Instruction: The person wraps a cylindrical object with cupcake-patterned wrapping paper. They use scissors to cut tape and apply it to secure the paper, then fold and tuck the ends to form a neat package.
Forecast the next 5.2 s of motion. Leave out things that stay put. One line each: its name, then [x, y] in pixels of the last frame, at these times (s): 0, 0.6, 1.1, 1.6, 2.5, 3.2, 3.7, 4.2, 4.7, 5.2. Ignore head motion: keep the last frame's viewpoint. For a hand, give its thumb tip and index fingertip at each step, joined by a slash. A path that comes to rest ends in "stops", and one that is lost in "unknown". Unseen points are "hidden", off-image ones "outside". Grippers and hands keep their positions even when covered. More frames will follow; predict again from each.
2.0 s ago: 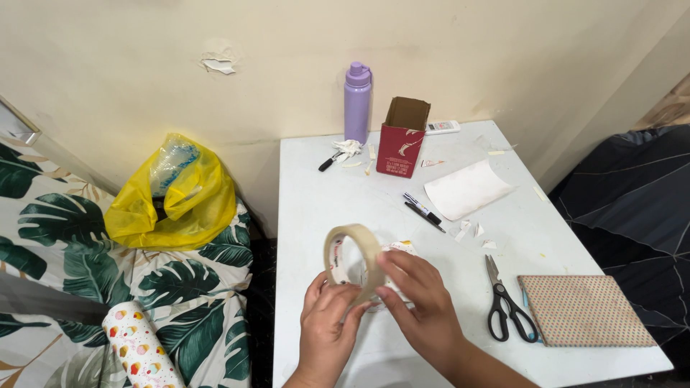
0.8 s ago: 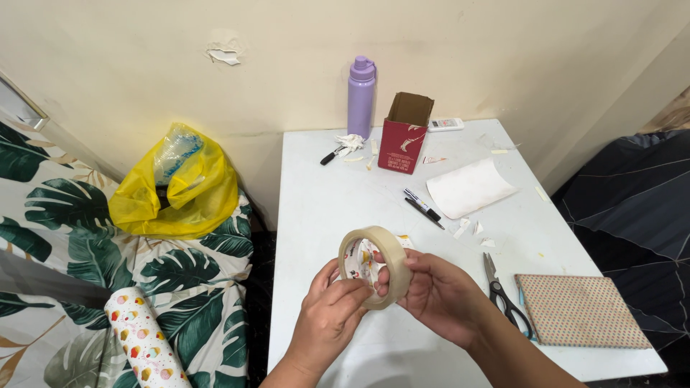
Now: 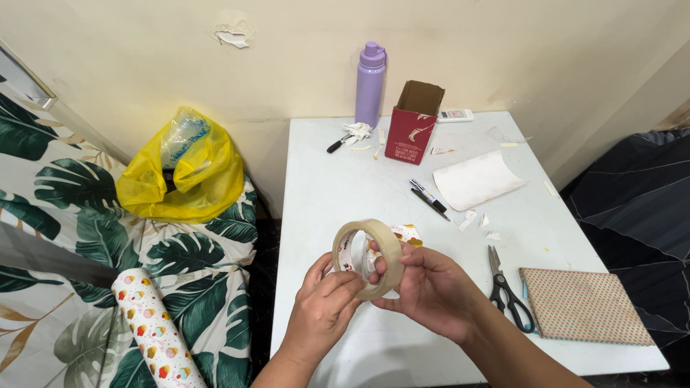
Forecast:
roll of clear tape: [367, 260] [363, 260] [361, 261] [363, 262] [364, 263] [362, 261] [356, 259] [354, 259] stops
left hand: [363, 300]/[364, 281] [359, 300]/[361, 283] [357, 301]/[359, 283] [354, 300]/[359, 283] [356, 302]/[359, 284] [354, 300]/[356, 283] [351, 300]/[351, 282] [348, 300]/[349, 282] stops
right hand: [403, 249]/[380, 252] [396, 256]/[372, 249] [396, 255]/[372, 250] [396, 256]/[374, 252] [396, 251]/[379, 255] [392, 251]/[376, 252] [386, 248]/[370, 250] [385, 250]/[367, 250] [383, 250]/[363, 249] [384, 248]/[360, 248]

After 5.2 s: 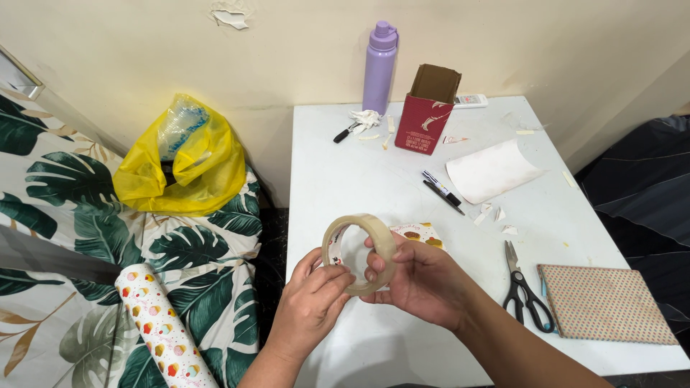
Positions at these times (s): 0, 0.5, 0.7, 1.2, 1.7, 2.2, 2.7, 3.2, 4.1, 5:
roll of clear tape: [359, 254] [358, 254] [356, 254] [350, 255] [349, 255] [344, 253] [347, 257] [347, 254] [360, 280] [357, 281]
left hand: [351, 298]/[353, 279] [351, 297]/[351, 278] [349, 297]/[351, 279] [345, 296]/[345, 279] [342, 298]/[342, 279] [343, 298]/[337, 282] [343, 303]/[339, 283] [346, 300]/[341, 282] [352, 250]/[360, 240] [354, 251]/[358, 240]
right hand: [395, 246]/[369, 245] [394, 238]/[367, 244] [393, 241]/[366, 242] [387, 247]/[360, 243] [386, 252]/[355, 238] [384, 247]/[379, 231] [387, 247]/[389, 243] [388, 241]/[377, 228] [387, 272]/[370, 278] [385, 275]/[370, 280]

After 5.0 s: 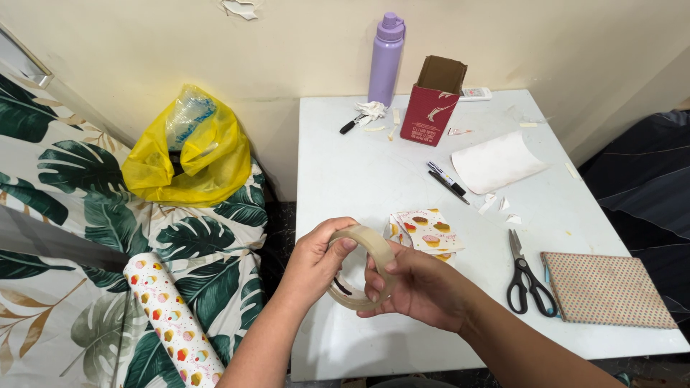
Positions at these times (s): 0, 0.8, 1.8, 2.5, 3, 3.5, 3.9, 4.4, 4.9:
roll of clear tape: [359, 267] [361, 267] [349, 262] [346, 260] [353, 282] [373, 291] [370, 364] outside outside
left hand: [356, 238]/[360, 229] [358, 240]/[361, 228] [343, 233]/[342, 225] [340, 227]/[343, 238] [349, 249]/[357, 266] [351, 296]/[364, 291] outside/[370, 386] outside outside
right hand: [387, 260]/[373, 266] [395, 266]/[377, 268] [396, 254]/[386, 213] [377, 252]/[375, 240] [396, 277]/[401, 272] [398, 273]/[398, 265] [385, 314]/[376, 297] [344, 354]/[332, 339] [404, 321]/[412, 314]

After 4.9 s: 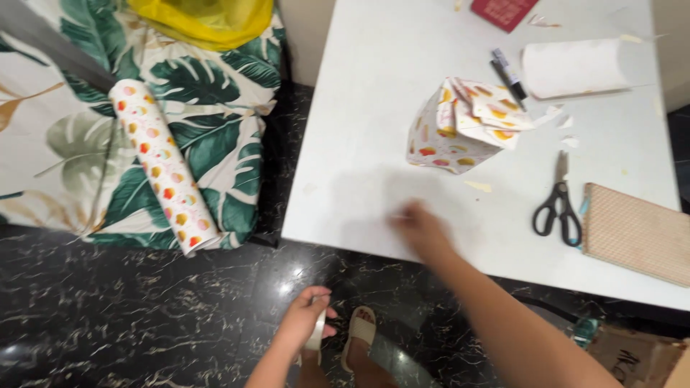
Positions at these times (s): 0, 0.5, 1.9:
black-handled scissors: [558, 199] [561, 199] [418, 307]
left hand: [325, 297]/[330, 292] [324, 296]/[332, 305] [322, 318]/[326, 333]
right hand: [402, 226]/[411, 223] [546, 219]/[569, 225] [415, 336]/[404, 313]

